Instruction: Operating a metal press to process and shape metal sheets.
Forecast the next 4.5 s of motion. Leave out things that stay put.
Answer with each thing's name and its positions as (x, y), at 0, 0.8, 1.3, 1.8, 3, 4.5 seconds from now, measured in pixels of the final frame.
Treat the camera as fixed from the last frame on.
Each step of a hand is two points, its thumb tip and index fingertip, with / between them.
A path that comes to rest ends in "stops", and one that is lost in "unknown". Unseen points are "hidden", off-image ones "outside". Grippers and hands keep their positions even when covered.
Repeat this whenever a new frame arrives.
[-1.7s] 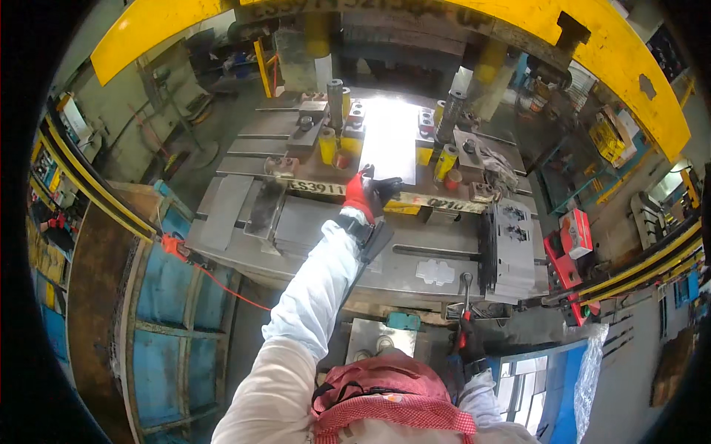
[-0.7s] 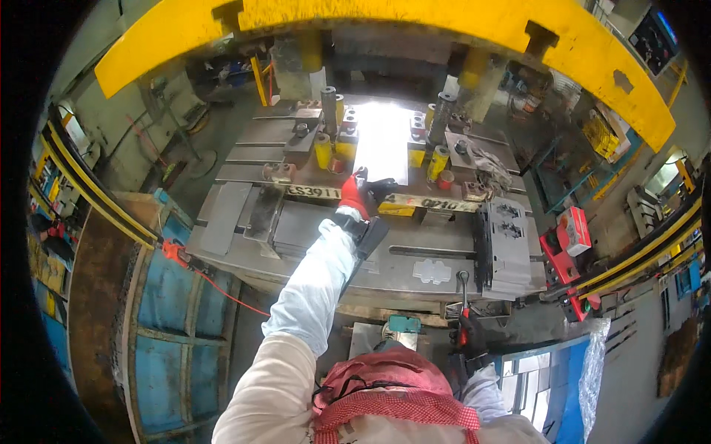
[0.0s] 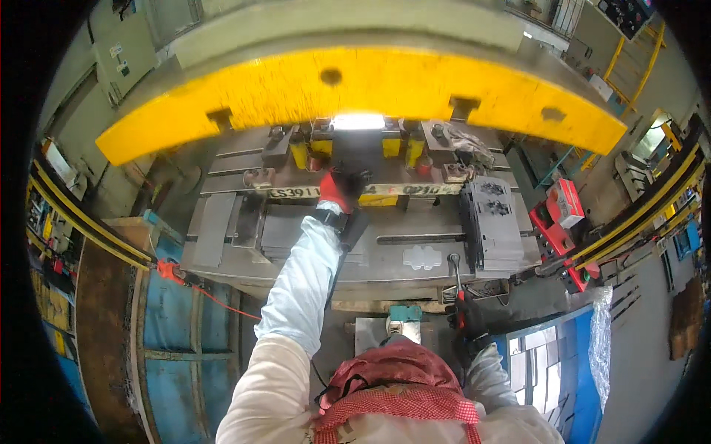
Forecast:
red-handled metal pickup tool: (459, 287) (384, 136) (452, 241) (449, 284) (461, 296) (460, 295)
small stamped metal plate: hidden hidden (420, 199) (419, 257) stops
left hand: (354, 176)/(352, 168) (334, 164)/(347, 164) (335, 168)/(347, 168) (337, 152)/(350, 149) (292, 300)/(276, 286) (289, 294)/(280, 277)
right hand: (457, 299)/(455, 294) (387, 148)/(382, 145) (452, 264)/(451, 246) (450, 302)/(447, 298) (461, 309)/(458, 310) (459, 310)/(456, 309)

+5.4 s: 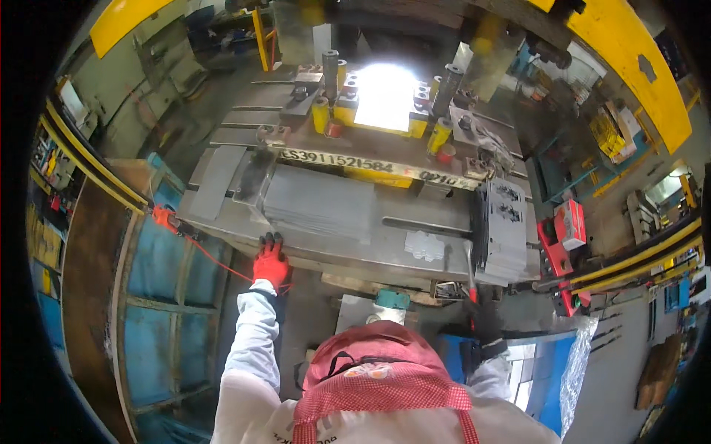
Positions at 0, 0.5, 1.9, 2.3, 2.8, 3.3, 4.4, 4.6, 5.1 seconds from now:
red-handled metal pickup tool: (472, 283) (432, 114) (426, 232) (425, 138) (419, 134) (460, 276) (459, 290) stops
rectangular metal sheet: (386, 98) (386, 98) (374, 202) (387, 119) (382, 113) (385, 112) stops
left hand: (285, 259)/(279, 241) (357, 197)/(357, 187) (353, 131)/(364, 124) (345, 133)/(366, 140) (366, 134)/(381, 134) stops
right hand: (464, 307)/(467, 295) (425, 113)/(416, 111) (436, 261)/(425, 231) (428, 156)/(422, 146) (422, 145)/(414, 137) (456, 294)/(463, 277) (455, 303)/(452, 303) stops

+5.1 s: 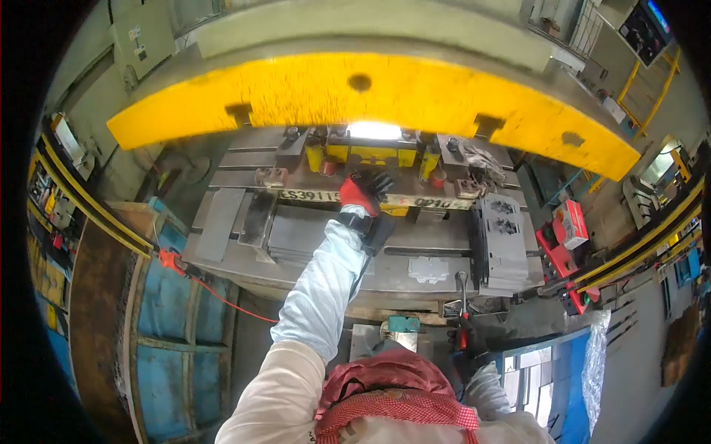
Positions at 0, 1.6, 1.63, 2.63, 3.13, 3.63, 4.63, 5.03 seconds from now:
red-handled metal pickup tool: (464, 306) (424, 157) (429, 169) (409, 253) (412, 284) (436, 238) (425, 219) (467, 298)
rectangular metal sheet: (374, 139) (370, 150) (363, 154) hidden hidden hidden hidden hidden
rectangular metal sheet: (306, 233) (306, 233) (306, 233) (306, 233) (323, 246) (384, 152) (373, 146) (374, 145)
small stamped metal plate: hidden (394, 120) (392, 121) (420, 224) (429, 268) stops
left hand: (360, 169)/(373, 168) (357, 189)/(362, 177) (356, 198)/(359, 185) (221, 308)/(230, 302) (352, 285)/(352, 273) (365, 183)/(371, 181) (350, 177)/(357, 173) (352, 174)/(361, 172)
right hand: (463, 320)/(460, 319) (421, 188)/(417, 170) (429, 200)/(425, 178) (417, 273)/(412, 252) (426, 312)/(418, 280) (444, 267)/(436, 241) (431, 241)/(426, 224) (462, 315)/(464, 304)

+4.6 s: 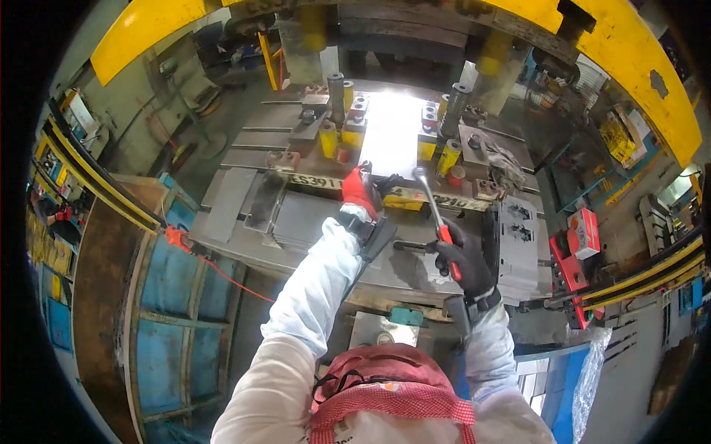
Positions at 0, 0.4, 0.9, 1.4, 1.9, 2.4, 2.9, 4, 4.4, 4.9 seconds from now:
red-handled metal pickup tool: (439, 220) (473, 303) (474, 309) (474, 311) (474, 311) (471, 311) (474, 312) (462, 301) (461, 304) (456, 305)
rectangular metal sheet: (391, 135) (392, 135) (393, 134) (393, 133) (398, 135) (389, 158) (395, 136) (384, 140) (392, 120) (393, 125)
left hand: (365, 166)/(373, 162) (367, 163)/(377, 161) (369, 162)/(381, 161) (370, 158)/(382, 160) (379, 160)/(385, 160) (390, 178)/(385, 174) (370, 156)/(384, 159) (353, 171)/(361, 183) (372, 141)/(379, 146) (369, 148)/(380, 146)
right hand: (442, 244)/(439, 224) (465, 321)/(468, 309) (473, 320)/(470, 318) (473, 320)/(468, 322) (471, 322)/(466, 321) (469, 319)/(467, 319) (473, 321)/(472, 317) (461, 316)/(461, 302) (461, 319)/(458, 316) (458, 320)/(452, 318)

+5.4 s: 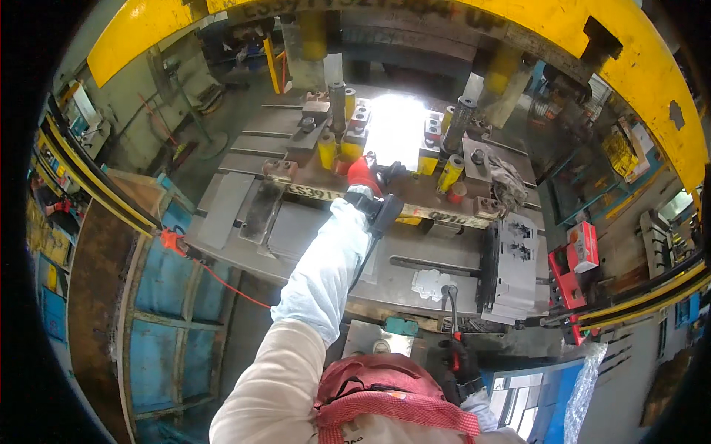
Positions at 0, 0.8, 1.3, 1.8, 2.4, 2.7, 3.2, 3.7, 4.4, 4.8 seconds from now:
red-handled metal pickup tool: (455, 326) (466, 327) (467, 329) (465, 327) (463, 328) (464, 327) (466, 329) (440, 160) (458, 313) (475, 301)
rectangular metal sheet: (396, 132) (395, 130) (395, 130) (395, 130) (395, 130) (395, 130) (395, 130) (395, 130) (398, 132) (377, 159)
left hand: (367, 152)/(379, 154) (251, 280)/(230, 267) (270, 284)/(263, 263) (269, 280)/(260, 259) (268, 279)/(258, 258) (269, 281)/(261, 260) (269, 282)/(261, 260) (274, 291)/(252, 273) (385, 167)/(394, 163) (349, 182)/(347, 172)
right hand: (457, 340)/(449, 339) (463, 340)/(458, 339) (464, 338)/(459, 338) (465, 335)/(455, 339) (461, 336)/(458, 337) (461, 335)/(460, 333) (458, 348)/(462, 337) (439, 169)/(433, 162) (456, 338)/(459, 320) (469, 329)/(478, 301)

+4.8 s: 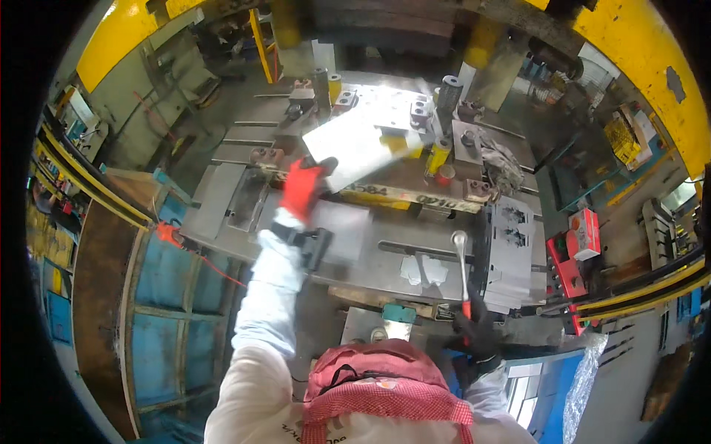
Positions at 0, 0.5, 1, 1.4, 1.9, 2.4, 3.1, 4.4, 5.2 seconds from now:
red-handled metal pickup tool: (464, 289) (402, 284) (410, 160) (412, 155) (427, 172) (463, 313) (462, 312) (461, 312) (417, 138)
rectangular metal sheet: (361, 144) (355, 246) (379, 143) (376, 129) stops
left hand: (332, 168)/(331, 158) (329, 185)/(344, 177) (336, 175)/(356, 182) (351, 161)/(372, 160) (351, 163)/(369, 161) (353, 160)/(373, 158) (358, 157)/(376, 156) (368, 164)/(376, 158) (357, 164)/(369, 168)
right hand: (457, 317)/(467, 288) (414, 318)/(408, 277) (414, 179)/(406, 164) (415, 177)/(407, 161) (426, 192)/(426, 172) (460, 323)/(458, 317) (459, 318)/(457, 315) (456, 320)/(457, 314) (414, 159)/(413, 147)

